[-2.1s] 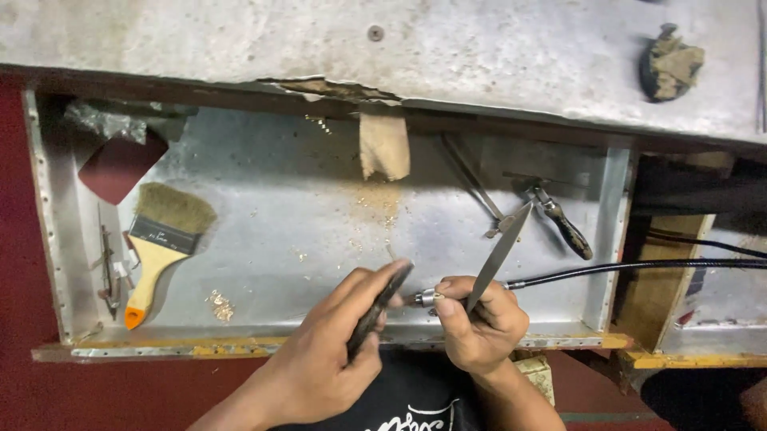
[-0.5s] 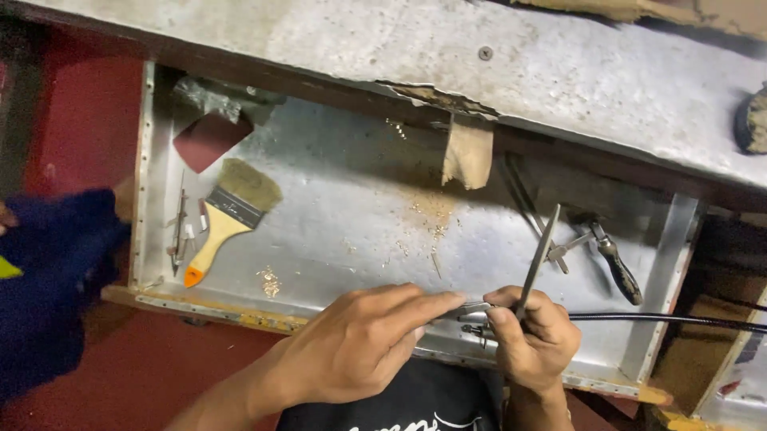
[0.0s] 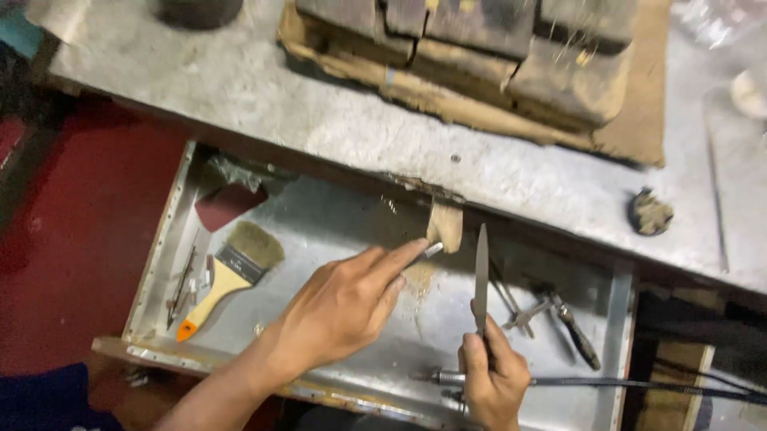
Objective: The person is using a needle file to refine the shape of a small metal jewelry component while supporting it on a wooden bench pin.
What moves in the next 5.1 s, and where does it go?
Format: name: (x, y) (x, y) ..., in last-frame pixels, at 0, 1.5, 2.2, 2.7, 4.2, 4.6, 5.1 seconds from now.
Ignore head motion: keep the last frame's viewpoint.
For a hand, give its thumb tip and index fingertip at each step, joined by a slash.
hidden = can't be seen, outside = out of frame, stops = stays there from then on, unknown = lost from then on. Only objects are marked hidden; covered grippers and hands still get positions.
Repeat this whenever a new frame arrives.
steel needle file: (482, 293) (458, 312) (459, 302) (455, 280) (467, 293) (509, 286) (523, 289)
dark metal pliers: (413, 259) hidden hidden hidden hidden (432, 317) (435, 338)
small metal jewelry component: (440, 245) (441, 242) (446, 250) (442, 251) (448, 251) (459, 307) (473, 337)
left hand: (399, 286)/(427, 237) (387, 281)/(434, 235) (401, 288)/(439, 244) (400, 293)/(435, 244) (404, 291)/(441, 246) (410, 345)/(450, 292) (414, 375)/(459, 328)
right hand: (473, 335)/(479, 305) (462, 354)/(469, 324) (457, 346)/(469, 316) (450, 332)/(462, 304) (466, 347)/(477, 317) (478, 325)/(480, 307) (493, 326)/(482, 326)

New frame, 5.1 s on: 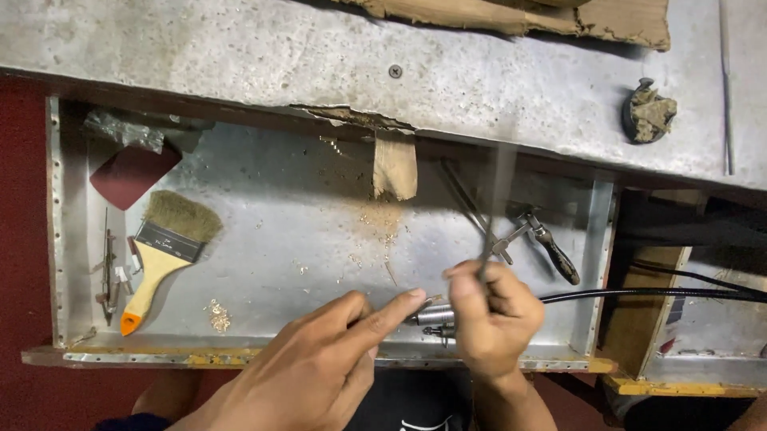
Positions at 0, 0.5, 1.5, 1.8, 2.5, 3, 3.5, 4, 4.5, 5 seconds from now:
steel needle file: (491, 230) (469, 238) (473, 232) (430, 232) (416, 221) (426, 240) (415, 228) (422, 230) (421, 229) (433, 221)
dark metal pliers: (393, 305) (400, 326) (372, 244) (337, 225) (347, 222) (347, 219) (348, 219) (347, 219) (348, 216) (372, 222)
small metal jewelry component: (436, 297) (433, 305) (400, 222) (398, 192) (403, 199) (405, 197) hidden hidden hidden (397, 199)
left hand: (373, 350)/(419, 290) (374, 362)/(413, 293) (354, 289)/(381, 215) (341, 246)/(384, 194) (321, 221)/(397, 193) (323, 216)/(397, 191) (327, 215)/(397, 193) (320, 212)/(396, 192) (318, 207)/(397, 195) (361, 253)/(385, 193)
right hand: (460, 278)/(448, 277) (438, 309)/(429, 300) (466, 292)/(448, 263) (442, 293)/(446, 250) (431, 268)/(430, 233) (439, 291)/(442, 256) (427, 274)/(431, 241) (438, 280)/(441, 246) (437, 279)/(438, 248) (427, 275)/(455, 228)

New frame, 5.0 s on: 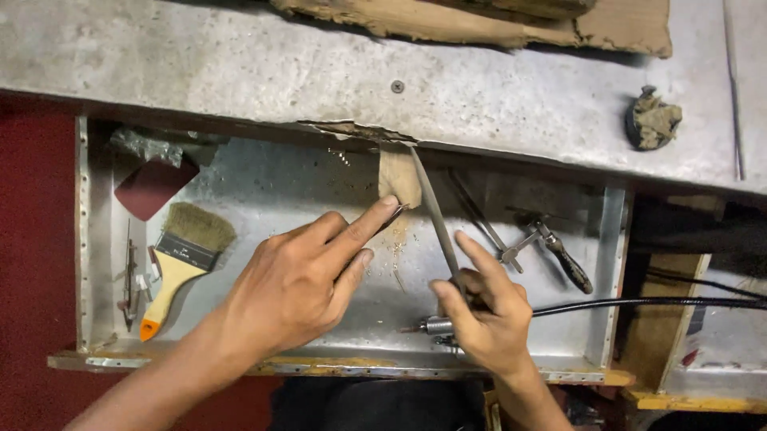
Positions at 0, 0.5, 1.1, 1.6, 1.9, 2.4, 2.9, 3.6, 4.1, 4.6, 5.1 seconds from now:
steel needle file: (440, 227) (424, 229) (426, 236) (417, 242) (414, 245) (426, 224) (493, 229) (474, 242) (472, 242) (502, 258) (470, 248)
dark metal pliers: (378, 229) (352, 233) (349, 241) (350, 246) (352, 247) (356, 245) (381, 322) (399, 355) (401, 354) (395, 341) (371, 318)
small metal jewelry component: (403, 206) (399, 199) (397, 200) (392, 201) (392, 200) (399, 198) (418, 246) (444, 308) (442, 309) (448, 321) (416, 237)
left hand: (367, 260)/(390, 200) (358, 246)/(395, 192) (361, 248)/(396, 189) (362, 255)/(389, 187) (361, 256)/(383, 190) (364, 254)/(394, 189) (387, 335)/(426, 272) (399, 385)/(433, 301) (393, 387)/(427, 305) (361, 380)/(430, 306) (364, 318)/(411, 264)
right hand: (434, 282)/(461, 234) (437, 281)/(439, 237) (435, 287)/(437, 249) (415, 297)/(425, 256) (410, 298)/(421, 260) (436, 281)/(438, 241) (460, 311)/(450, 271) (449, 312)/(437, 303) (445, 313)/(434, 303) (453, 327)/(449, 312) (464, 297)/(464, 261)

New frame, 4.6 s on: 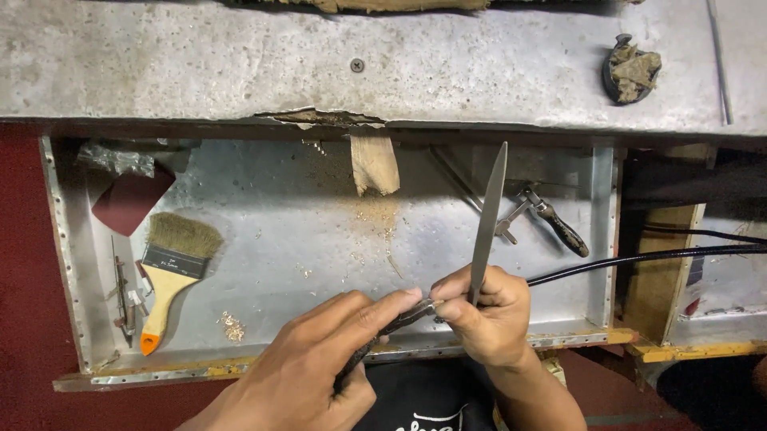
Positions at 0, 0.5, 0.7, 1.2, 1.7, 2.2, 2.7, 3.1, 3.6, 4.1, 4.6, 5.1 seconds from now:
steel needle file: (485, 233) (452, 227) (424, 222) (398, 208) (406, 225) (401, 212) (405, 215) (398, 204) (411, 220) (405, 211) (400, 207) (412, 221)
dark metal pliers: (383, 329) (357, 309) (321, 224) (329, 212) stops
small metal jewelry component: (436, 303) (396, 222) (381, 192) hidden hidden hidden hidden hidden hidden hidden hidden hidden
left hand: (354, 372)/(415, 290) (351, 310)/(391, 250) (318, 242)/(367, 189) (302, 215)/(379, 180) (305, 214)/(381, 181) (307, 214)/(379, 182) (302, 210)/(379, 180) (303, 214)/(379, 176) (312, 213)/(380, 178) stops
right hand: (443, 308)/(438, 294) (450, 277)/(448, 241) (444, 272)/(434, 239) (421, 260)/(420, 218) (429, 277)/(430, 245) (421, 264)/(424, 229) (428, 266)/(428, 231) (419, 257)/(421, 220) (433, 272)/(433, 233) (424, 262)/(428, 223) (419, 257)/(422, 218) (433, 269)/(435, 234)

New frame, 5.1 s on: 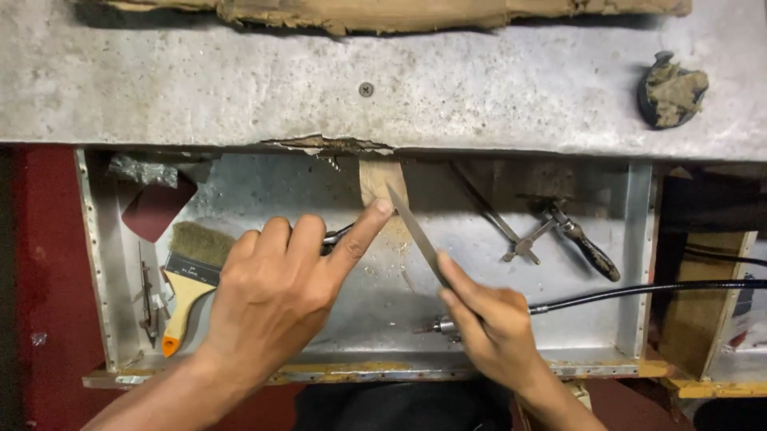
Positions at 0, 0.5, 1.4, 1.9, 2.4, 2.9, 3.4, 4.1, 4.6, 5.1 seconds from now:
steel needle file: (423, 243) (409, 225) (422, 243) (423, 247) (420, 245) (439, 254) (423, 245) (420, 240) (423, 243) (414, 236)
right hand: (444, 295)/(446, 259) (427, 276)/(432, 235) (442, 294)/(443, 257) (441, 296)/(443, 261) (442, 288)/(442, 268) (453, 296)/(457, 276) (448, 286)/(445, 267) (442, 279)/(442, 259) (441, 281)/(444, 262) (436, 276)/(429, 236)

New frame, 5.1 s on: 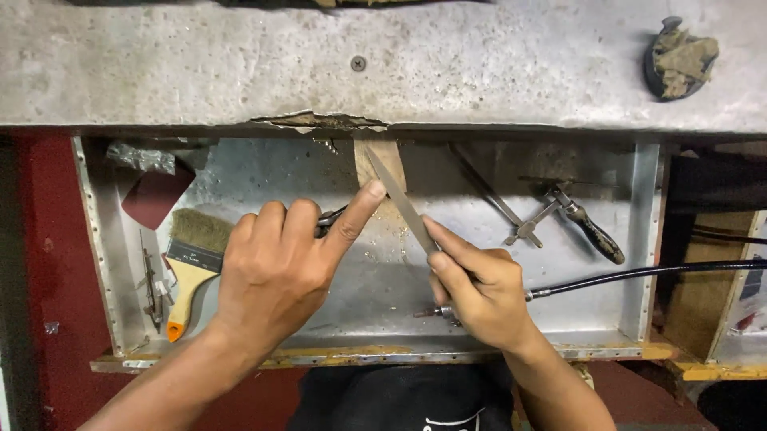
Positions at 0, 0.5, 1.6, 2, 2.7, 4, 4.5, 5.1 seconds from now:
steel needle file: (412, 219) (426, 231) (420, 225) (425, 235) (450, 228) (493, 211) (449, 220) (409, 234)
dark metal pliers: (331, 218) (330, 223) (324, 228) (331, 241) (318, 252) (397, 203) (253, 219) (229, 220)
small metal jewelry component: hidden hidden (382, 185) (370, 203) hidden hidden hidden (251, 201)
left hand: (300, 218)/(377, 188) (297, 219)/(373, 192) (325, 236)/(368, 190) (339, 255)/(367, 190) (334, 257)/(369, 191) (369, 207)/(378, 209) (271, 212)/(271, 210) (244, 208)/(243, 204)
right hand: (435, 259)/(427, 219) (450, 275)/(445, 239) (443, 264)/(436, 226) (441, 278)/(441, 244) (462, 273)/(465, 237) (496, 237)/(503, 212) (469, 240)/(461, 220) (435, 257)/(430, 236)

